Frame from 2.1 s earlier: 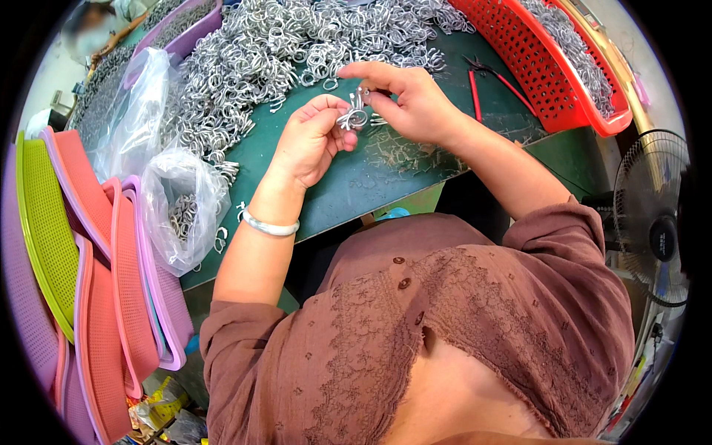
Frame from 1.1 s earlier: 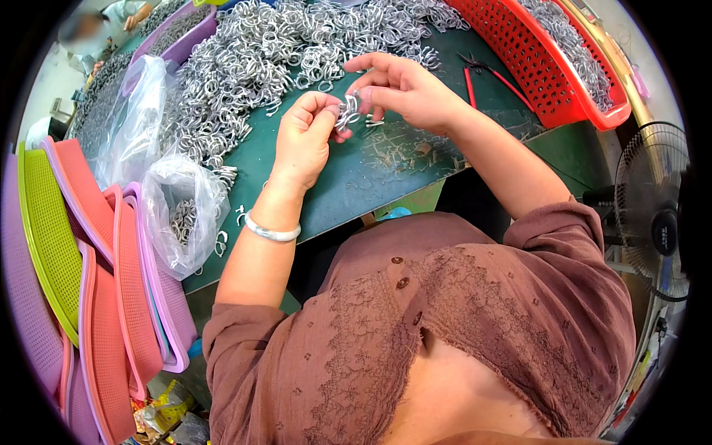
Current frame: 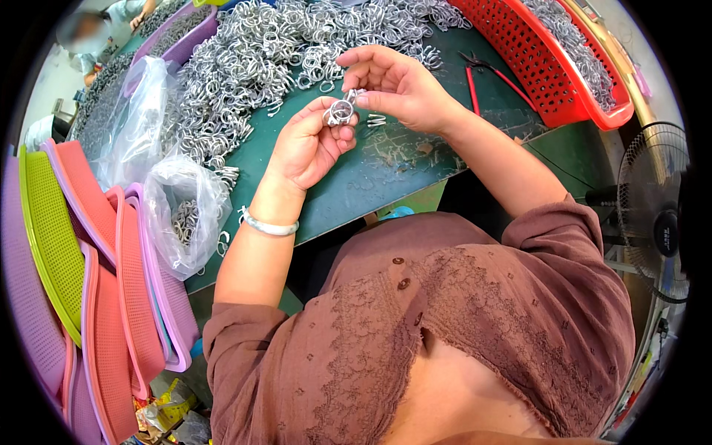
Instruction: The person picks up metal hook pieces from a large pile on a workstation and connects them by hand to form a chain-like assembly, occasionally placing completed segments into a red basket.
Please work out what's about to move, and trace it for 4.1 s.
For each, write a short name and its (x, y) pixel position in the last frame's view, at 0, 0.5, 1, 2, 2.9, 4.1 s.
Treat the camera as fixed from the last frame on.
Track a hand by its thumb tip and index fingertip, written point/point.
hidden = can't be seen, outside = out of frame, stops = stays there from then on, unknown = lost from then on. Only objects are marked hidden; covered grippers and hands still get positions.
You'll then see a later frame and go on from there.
right hand: (360, 103)/(339, 66) (359, 106)/(339, 68) (358, 92)/(341, 70) (367, 86)/(356, 83) (366, 91)/(363, 89) (362, 102)/(365, 95)

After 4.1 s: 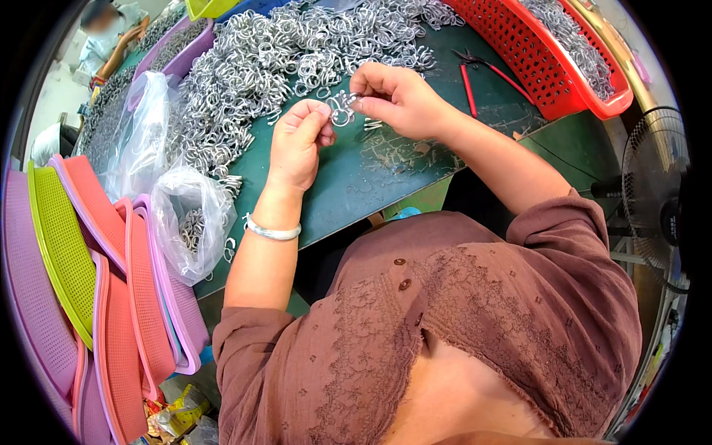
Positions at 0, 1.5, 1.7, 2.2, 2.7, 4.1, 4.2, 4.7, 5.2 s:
tangled cluster of metal hooks: (343, 108) (342, 108) (339, 107) (348, 117) (339, 104) (342, 115) (343, 116) (339, 127) (339, 122)
left hand: (322, 107)/(330, 113) (342, 117)/(343, 118) (338, 111)/(345, 105) (335, 118)/(338, 90) (331, 111)/(338, 99) (330, 114)/(338, 115) (330, 115)/(338, 117) (334, 119)/(344, 131) (333, 116)/(347, 128)
right hand: (357, 107)/(359, 100) (355, 92)/(355, 92) (373, 95)/(364, 88) (359, 104)/(334, 91) (355, 102)/(337, 82) (358, 112)/(337, 90) (359, 113)/(337, 92) (353, 116)/(332, 98) (347, 111)/(333, 95)

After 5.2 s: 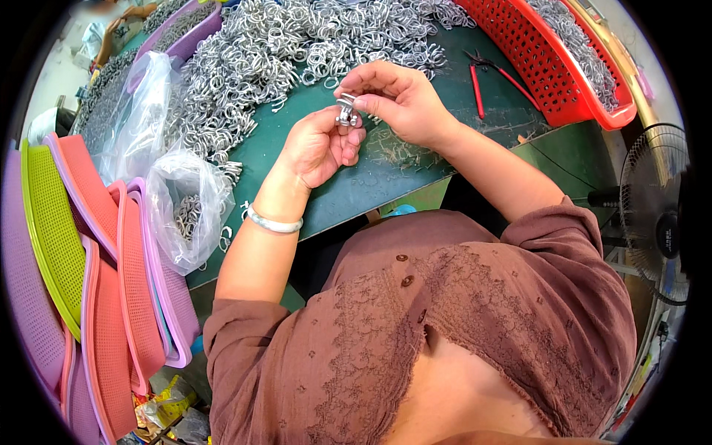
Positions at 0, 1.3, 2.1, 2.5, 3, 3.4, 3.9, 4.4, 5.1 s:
left hand: (342, 106)/(356, 119) (325, 94)/(348, 92) (339, 103)/(343, 100) (341, 105)/(350, 105) (342, 112)/(347, 114) (344, 114)/(342, 115) (346, 116)/(346, 116) (357, 119)/(350, 97) (352, 118)/(348, 113)
right hand: (358, 102)/(346, 84) (360, 104)/(347, 85) (361, 100)/(352, 84) (361, 103)/(349, 82) (365, 106)/(346, 87) (366, 104)/(356, 90) (368, 102)/(353, 88) (367, 99)/(354, 89) (372, 108)/(355, 98)

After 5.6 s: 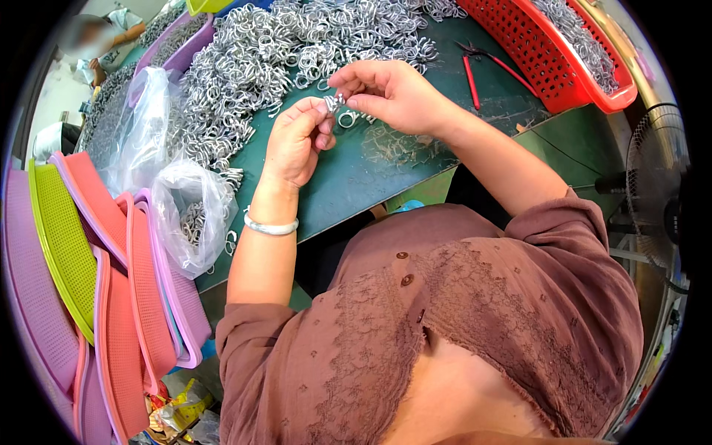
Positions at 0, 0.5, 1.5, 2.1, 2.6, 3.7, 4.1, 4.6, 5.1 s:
tangled cluster of metal hooks: (335, 102) (340, 100) (321, 96) (323, 102) (321, 101) (292, 94) hidden hidden hidden
left hand: (321, 105)/(328, 109) (330, 109)/(333, 103) (317, 98)/(320, 100) (318, 103)/(324, 104) (317, 105)/(324, 106) (286, 95)/(290, 95) (169, 27)/(168, 27) (319, 84)/(308, 69) (351, 127)/(343, 114)
right hand: (350, 101)/(335, 86) (350, 93)/(339, 78) (357, 95)/(345, 75) (363, 98)/(352, 68) (351, 94)/(339, 65) (212, 64)/(200, 56) (410, 98)/(402, 89) (387, 122)/(377, 107) (392, 120)/(389, 107)

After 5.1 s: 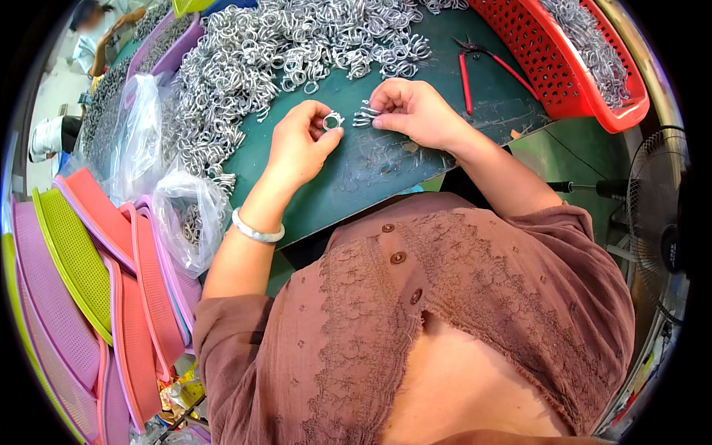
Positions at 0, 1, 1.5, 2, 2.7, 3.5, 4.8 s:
ring-shaped metal hook bundle: (333, 121) (347, 118) (346, 117) (347, 116) (348, 127) (315, 156) (366, 115)
left hand: (337, 131)/(330, 116) (354, 131)/(344, 101) (355, 130)/(343, 100) (356, 131)/(344, 102) (354, 128)/(356, 112) (308, 135)/(319, 131) (357, 98)/(374, 101)
right hand: (379, 123)/(375, 111) (374, 117)/(370, 108) (374, 120)/(372, 110) (374, 122)/(372, 112) (373, 124)/(371, 118) (368, 122)/(355, 102) (405, 119)/(402, 102)

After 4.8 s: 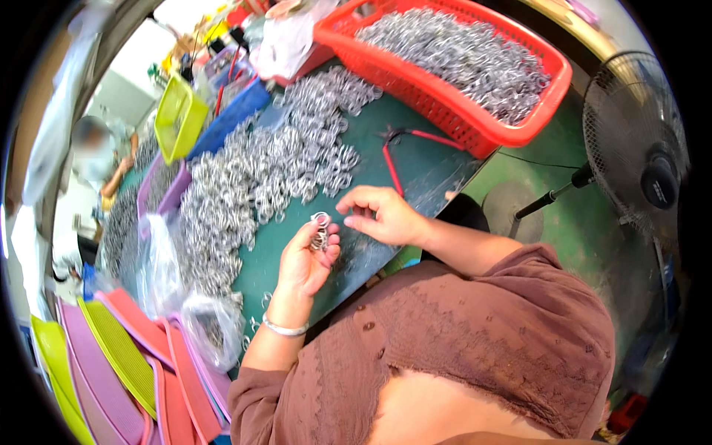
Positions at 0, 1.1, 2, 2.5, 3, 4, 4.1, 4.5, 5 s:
ring-shaped metal hook bundle: (320, 231) hidden hidden hidden hidden hidden hidden (306, 254) hidden
tangled cluster of metal hooks: hidden (333, 182) (317, 191) (303, 213) (302, 223) (315, 216) (314, 218) (311, 224) (313, 236)
left hand: (310, 220)/(324, 218) (294, 201)/(301, 197) (301, 219)/(299, 205) (318, 226)/(307, 207) (284, 222)/(299, 220) (307, 232)/(312, 226) (304, 231)/(310, 227) (292, 233)/(307, 232) (303, 239)/(310, 240)
right hand: (348, 226)/(341, 213) (347, 186)/(337, 180) (319, 175)/(312, 171) (304, 194)/(294, 188) (315, 206)/(303, 193) (324, 209)/(309, 190) (322, 212)/(308, 196) (320, 213)/(307, 200) (318, 221)/(302, 207)

